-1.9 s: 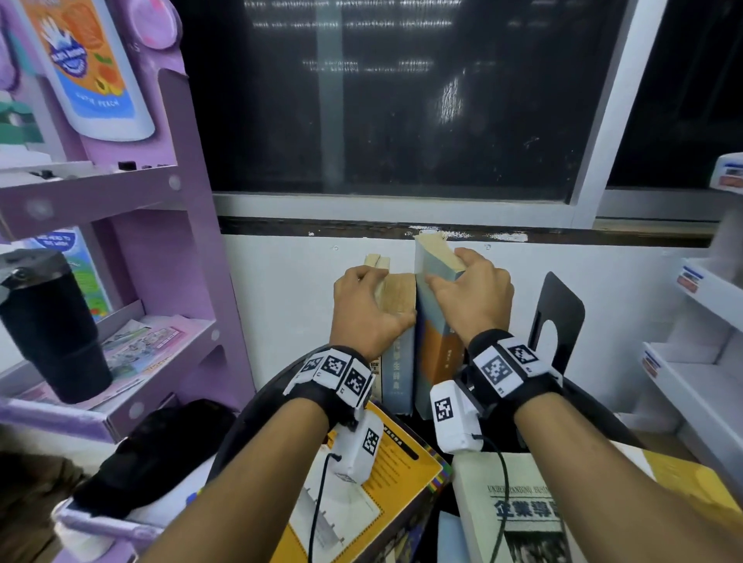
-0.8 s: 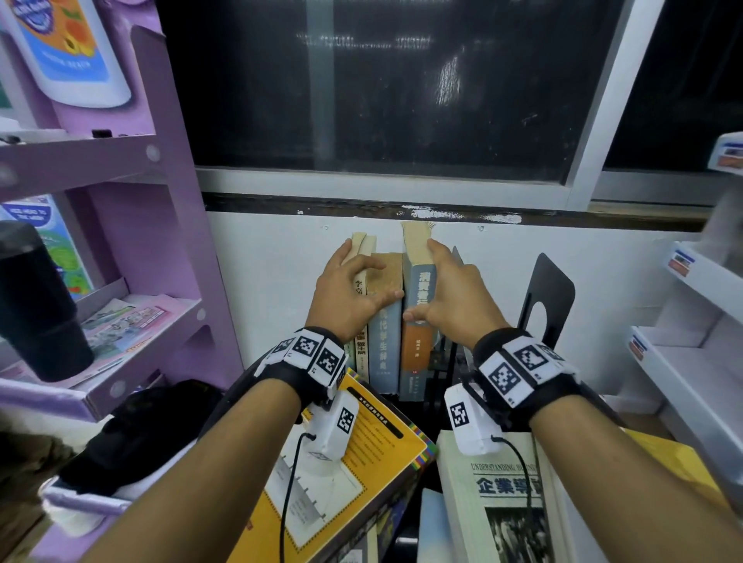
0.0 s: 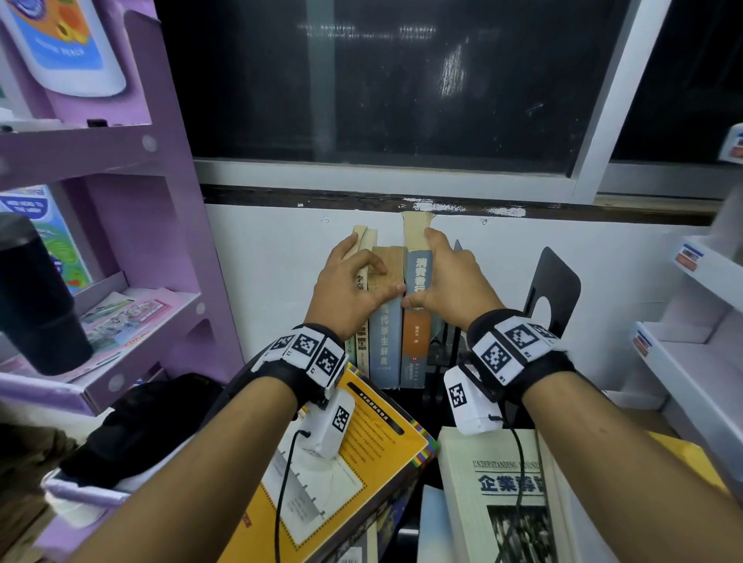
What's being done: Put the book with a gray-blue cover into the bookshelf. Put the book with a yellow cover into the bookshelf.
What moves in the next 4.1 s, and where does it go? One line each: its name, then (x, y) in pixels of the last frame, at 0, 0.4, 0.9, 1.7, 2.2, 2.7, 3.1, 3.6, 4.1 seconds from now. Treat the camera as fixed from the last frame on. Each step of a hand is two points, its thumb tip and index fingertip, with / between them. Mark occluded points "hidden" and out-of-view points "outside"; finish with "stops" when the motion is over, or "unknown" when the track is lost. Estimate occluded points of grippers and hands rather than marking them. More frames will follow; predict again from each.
gray-blue book with orange band: (416, 311) (416, 312) (415, 313) (431, 328) stops
yellow and white book with painting cover: hidden hidden hidden (629, 535) (629, 535) (628, 533) (631, 535) (625, 467) (611, 436)
left hand: (401, 285)/(386, 272) (401, 285)/(384, 273) (399, 285)/(385, 267) (451, 301)/(455, 280) (598, 409)/(547, 366) (610, 479)/(532, 388) (624, 490)/(544, 393) (622, 431)/(560, 315) (596, 390)/(561, 277)
right hand: (400, 304)/(427, 234) (399, 305)/(426, 235) (396, 304)/(428, 232) (513, 351)/(514, 309) (665, 451)/(655, 400) (690, 522)/(686, 465) (685, 513)/(694, 470) (698, 448)/(736, 351) (668, 431)/(734, 316)

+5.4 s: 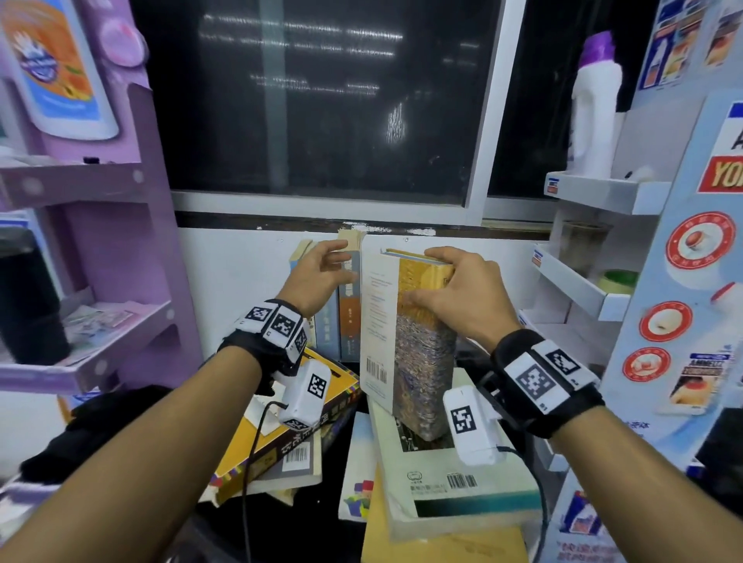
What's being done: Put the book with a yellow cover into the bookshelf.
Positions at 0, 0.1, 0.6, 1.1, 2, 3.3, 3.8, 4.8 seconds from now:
yellow and white book with painting cover: (406, 337) (408, 334) (406, 308) (397, 303) (375, 298) stops
left hand: (354, 274)/(348, 244) (350, 269)/(345, 240) (367, 258)/(356, 232) (361, 262)/(350, 242) stops
right hand: (401, 292)/(425, 248) (404, 286)/(427, 245) (401, 267)/(422, 231) (391, 267)/(409, 236) (364, 260)/(384, 238) (357, 300)/(377, 253) (356, 297)/(375, 247) (356, 297)/(374, 255)

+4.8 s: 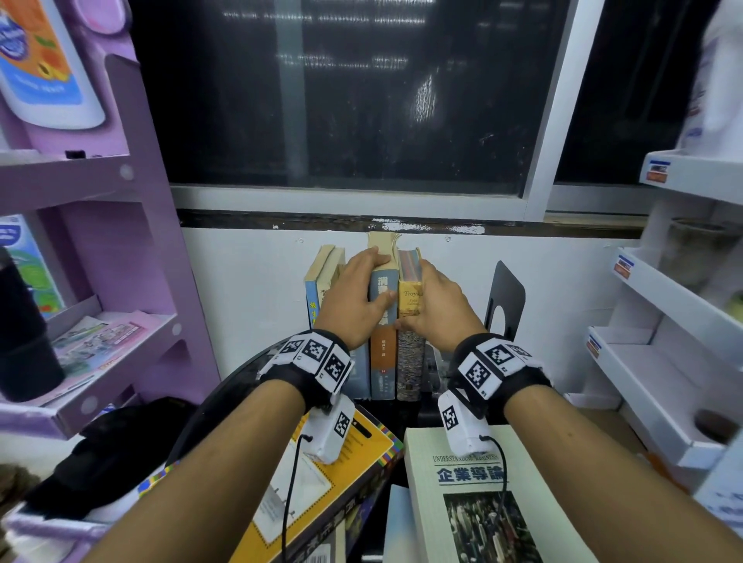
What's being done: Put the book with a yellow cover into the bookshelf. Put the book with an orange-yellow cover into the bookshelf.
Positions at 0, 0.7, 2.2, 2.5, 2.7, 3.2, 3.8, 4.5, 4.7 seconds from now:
orange-yellow book with black spine: (311, 484) (311, 484) (276, 483) (273, 482) (270, 475) (284, 406) (279, 419) (250, 446) (245, 451)
left hand: (393, 288)/(387, 255) (372, 327)/(370, 285) (255, 456)/(234, 436) (250, 458)/(233, 433) (248, 453)/(231, 425) (260, 383)/(234, 357) (266, 327)/(257, 318) (211, 260)/(219, 268) (204, 259)/(209, 267)
right hand: (391, 325)/(414, 269) (401, 342)/(419, 288) (312, 468)/(354, 418) (314, 459)/(354, 417) (312, 454)/(350, 414) (324, 383)/(360, 330) (305, 375)/(330, 285) (266, 389)/(270, 289) (259, 389)/(263, 294)

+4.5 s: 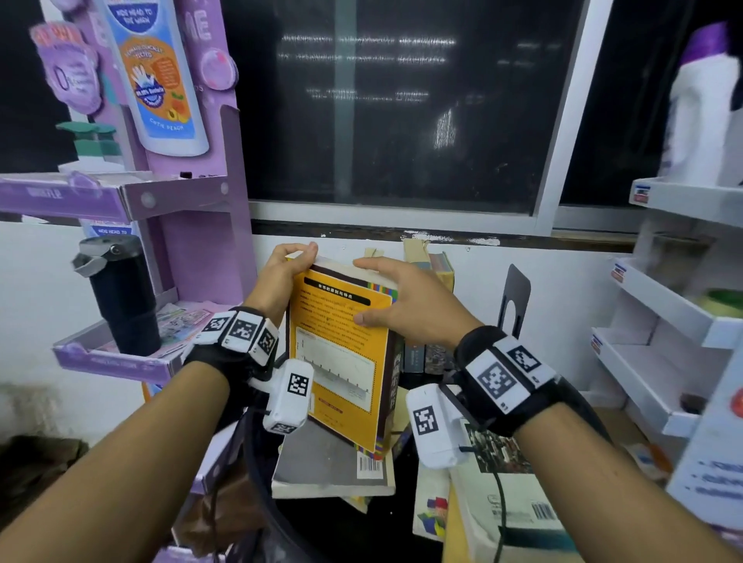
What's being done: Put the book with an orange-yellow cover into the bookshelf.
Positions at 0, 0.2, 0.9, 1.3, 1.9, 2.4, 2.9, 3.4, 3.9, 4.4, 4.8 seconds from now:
orange-yellow book with black spine: (342, 354) (343, 357) (494, 347) (544, 332) (502, 293) (476, 283) (463, 291) stops
left hand: (313, 242)/(314, 249) (309, 241)/(309, 248) (397, 226)/(413, 239) (449, 260)/(443, 249) (452, 268)/(444, 249) (452, 271)/(447, 263) (452, 271)/(445, 263) (450, 272)/(445, 263) stops
right hand: (356, 316)/(356, 259) (353, 314)/(353, 260) (484, 269)/(486, 228) (527, 267)/(532, 236) (497, 256)/(501, 245) (475, 255)/(478, 244) (456, 262)/(461, 256) (450, 257)/(453, 254) (450, 300)/(462, 244) stops

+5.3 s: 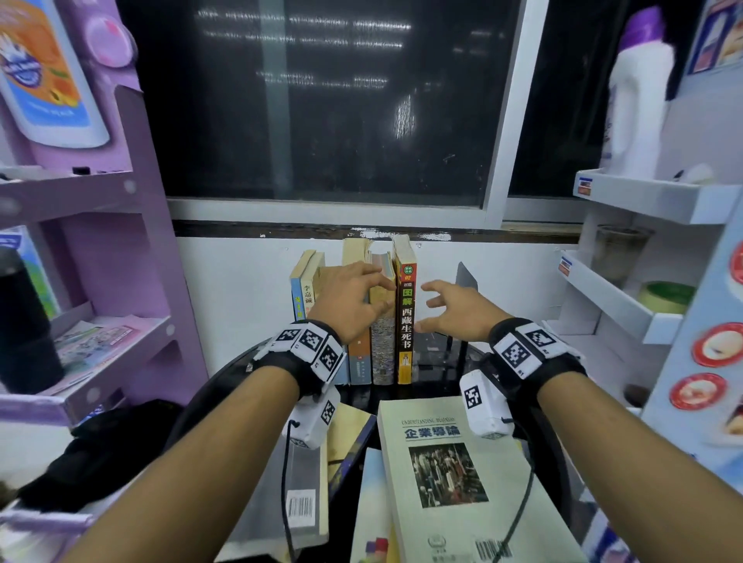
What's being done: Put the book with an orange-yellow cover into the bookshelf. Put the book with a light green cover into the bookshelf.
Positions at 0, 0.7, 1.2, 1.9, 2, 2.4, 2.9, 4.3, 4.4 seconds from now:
light green book with city photo: (459, 482) (459, 475) (455, 476) (455, 474) (455, 471) (453, 429) (443, 367) (467, 360) (465, 352)
left hand: (391, 299)/(393, 288) (422, 398)/(396, 368) (429, 424)/(390, 381) (421, 412)/(406, 382) (424, 409)/(410, 378) (432, 360)/(421, 329) (428, 306)/(412, 277) (426, 259)/(415, 238) (429, 258)/(418, 238)
right hand: (412, 327)/(422, 286) (466, 415)/(485, 381) (478, 442)/(490, 419) (480, 450)/(485, 421) (482, 446)/(487, 423) (485, 396)/(505, 366) (490, 329)/(520, 294) (490, 299)/(493, 271) (490, 290)/(491, 269)

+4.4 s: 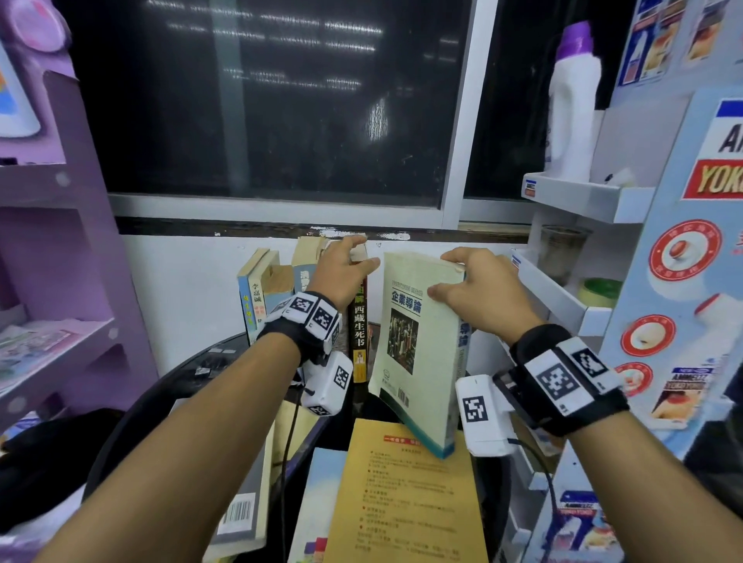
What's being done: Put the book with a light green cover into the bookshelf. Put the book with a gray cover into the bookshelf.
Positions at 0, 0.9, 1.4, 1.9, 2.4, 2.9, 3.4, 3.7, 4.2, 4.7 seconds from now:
light green book with city photo: (418, 348) (378, 304) (364, 304) (365, 305) (361, 303) (361, 305) (362, 305) (361, 311) (340, 322) (340, 322)
left hand: (375, 255)/(366, 236) (367, 261)/(369, 246) (365, 264)/(368, 248) (364, 263)/(365, 246) (361, 261)/(358, 244) (361, 263)/(358, 246) (360, 268)/(363, 252) (344, 278)/(353, 263) (267, 359)/(265, 338) (212, 408)/(197, 403)
right hand: (430, 286)/(432, 265) (382, 275)/(388, 259) (366, 300)/(375, 251) (366, 310)/(376, 253) (364, 302)/(377, 243) (360, 310)/(372, 258) (361, 308)/(376, 253) (362, 310)/(373, 262) (294, 357)/(315, 316) (227, 428)/(270, 394)

